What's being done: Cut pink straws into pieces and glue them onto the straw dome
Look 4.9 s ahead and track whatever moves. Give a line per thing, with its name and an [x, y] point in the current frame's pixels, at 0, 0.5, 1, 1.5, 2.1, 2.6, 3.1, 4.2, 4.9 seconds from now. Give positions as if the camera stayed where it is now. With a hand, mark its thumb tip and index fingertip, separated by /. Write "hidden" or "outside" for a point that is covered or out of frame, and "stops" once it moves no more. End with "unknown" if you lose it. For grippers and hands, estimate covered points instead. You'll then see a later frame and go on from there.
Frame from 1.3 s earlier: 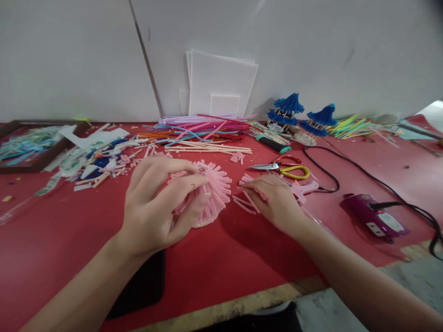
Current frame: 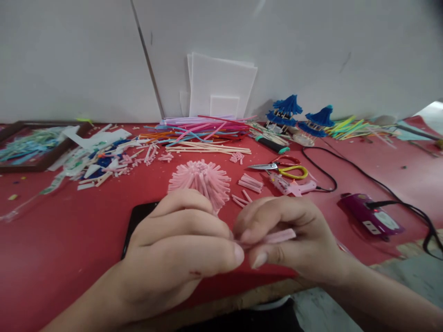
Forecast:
short pink straw piece: [270, 238] [235, 247] [216, 189] stops
pink straw dome: [200, 183] [200, 183] [200, 183] [200, 183] [209, 190] stops
left hand: [227, 233]/[241, 263] [205, 233]/[219, 243] [191, 175]/[186, 145] [202, 171]/[204, 155] [204, 171]/[205, 154] [208, 179]/[206, 159] [208, 176]/[209, 157] stops
right hand: [240, 266]/[248, 251] [262, 252]/[249, 253] [232, 199]/[226, 205] [233, 201]/[225, 203] [229, 200]/[224, 200] [224, 200]/[226, 205] [223, 201]/[220, 200] [214, 212]/[209, 206] [212, 206]/[210, 205]

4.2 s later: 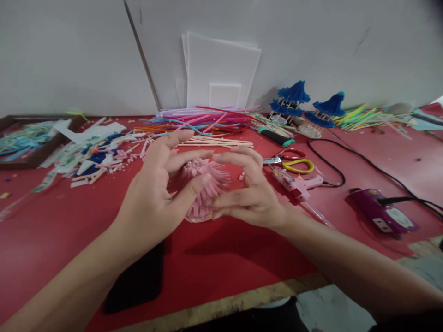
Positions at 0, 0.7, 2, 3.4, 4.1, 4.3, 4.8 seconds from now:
pink hot glue gun: [296, 185] [296, 185] [296, 185] [293, 184] [301, 219] [297, 221] [288, 213]
pink straw dome: [200, 188] [201, 189] [201, 189] [194, 191] [192, 197] stops
left hand: [204, 175]/[209, 152] [206, 176]/[208, 150] [207, 181]/[204, 155] [195, 180]/[192, 149] [162, 191]/[177, 162] [165, 202]/[176, 168] [182, 202]/[181, 174]
right hand: [211, 213]/[206, 206] [209, 206]/[207, 205] [220, 204]/[216, 213] [313, 176]/[290, 173] [290, 222]/[283, 212] [284, 223]/[281, 216] [279, 213]/[287, 215]

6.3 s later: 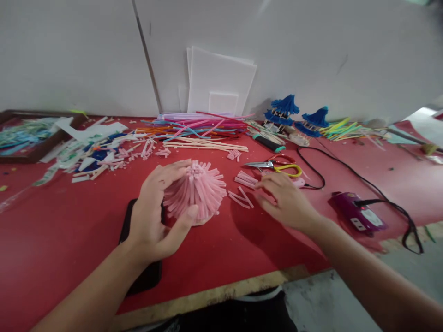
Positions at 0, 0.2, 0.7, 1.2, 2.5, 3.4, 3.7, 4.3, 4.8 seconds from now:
short pink straw piece: [246, 197] [241, 194] [256, 184] [219, 147] [205, 188] [206, 191] stops
left hand: [192, 207]/[189, 171] [199, 214]/[193, 173] [191, 207]/[200, 169] [199, 142]/[201, 149] [185, 166]/[186, 148] [196, 179]/[193, 156] [204, 185]/[200, 156] [202, 182]/[199, 156] [200, 183]/[201, 158]
right hand: [262, 192]/[259, 188] [246, 197]/[248, 200] [256, 184]/[254, 186] [226, 144]/[217, 142] [226, 204]/[220, 209] [221, 206]/[217, 207] [218, 207]/[217, 210] stops

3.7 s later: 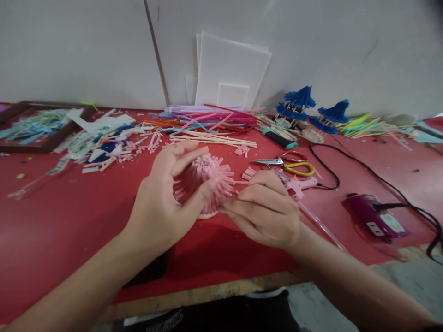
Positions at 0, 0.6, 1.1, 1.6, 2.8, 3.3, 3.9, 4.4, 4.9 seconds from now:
pink hot glue gun: [296, 185] [296, 185] [296, 185] [296, 185] [296, 185] [306, 197] [318, 211] [293, 218] [292, 210]
left hand: [211, 180]/[207, 150] [208, 177]/[206, 149] [206, 177]/[208, 151] [214, 175]/[208, 151] [213, 170]/[210, 150] [207, 175]/[210, 142] [213, 180]/[206, 154] [205, 174]/[204, 150] [202, 171]/[204, 151]
right hand: [225, 203]/[223, 207] [226, 203]/[222, 202] [224, 204]/[224, 204] [226, 201]/[220, 200] [224, 203]/[217, 199] unknown

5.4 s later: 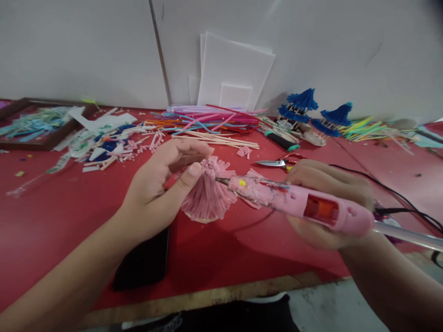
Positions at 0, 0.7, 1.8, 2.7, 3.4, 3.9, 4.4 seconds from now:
pink hot glue gun: [299, 201] [290, 190] [310, 184] stops
short curved pink straw piece: [252, 204] [252, 204] [245, 238] [216, 227] [215, 228] [215, 228] [223, 229]
left hand: [199, 168]/[209, 152] [201, 175]/[203, 151] [223, 236]/[238, 238] [191, 227]/[201, 235] [189, 228]/[198, 236] [192, 229]/[198, 237] [191, 223]/[205, 229]
right hand: [289, 203]/[300, 205] [308, 185]/[286, 180] [250, 234]/[249, 233] [248, 192]/[256, 184] [254, 175]/[259, 178] [250, 172]/[255, 178] [256, 165]/[258, 179]

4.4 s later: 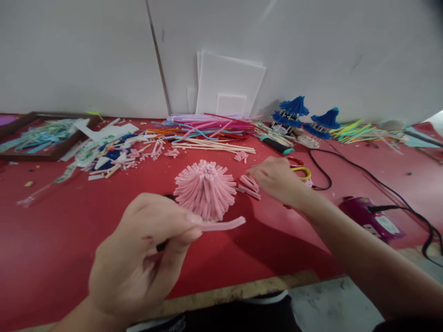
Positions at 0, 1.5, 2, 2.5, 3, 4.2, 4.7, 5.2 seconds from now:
pink hot glue gun: [306, 184] [306, 184] [306, 184] [306, 184] [306, 184] [306, 184] [299, 183] [284, 205]
short curved pink straw piece: [221, 226] [235, 150] [222, 193] [219, 197] [219, 196] hidden hidden hidden
left hand: [193, 221]/[206, 226] [217, 137]/[206, 131] [204, 180]/[205, 159] [207, 180]/[208, 159] [211, 180]/[210, 158] [201, 176]/[209, 161] [201, 180]/[205, 165] [202, 185]/[206, 164]
right hand: [253, 169]/[255, 182] [249, 172]/[251, 176] [236, 209]/[232, 211] [233, 212]/[228, 210] [230, 207]/[228, 210] [304, 179]/[297, 167] [301, 185]/[294, 177] [286, 216]/[276, 204]

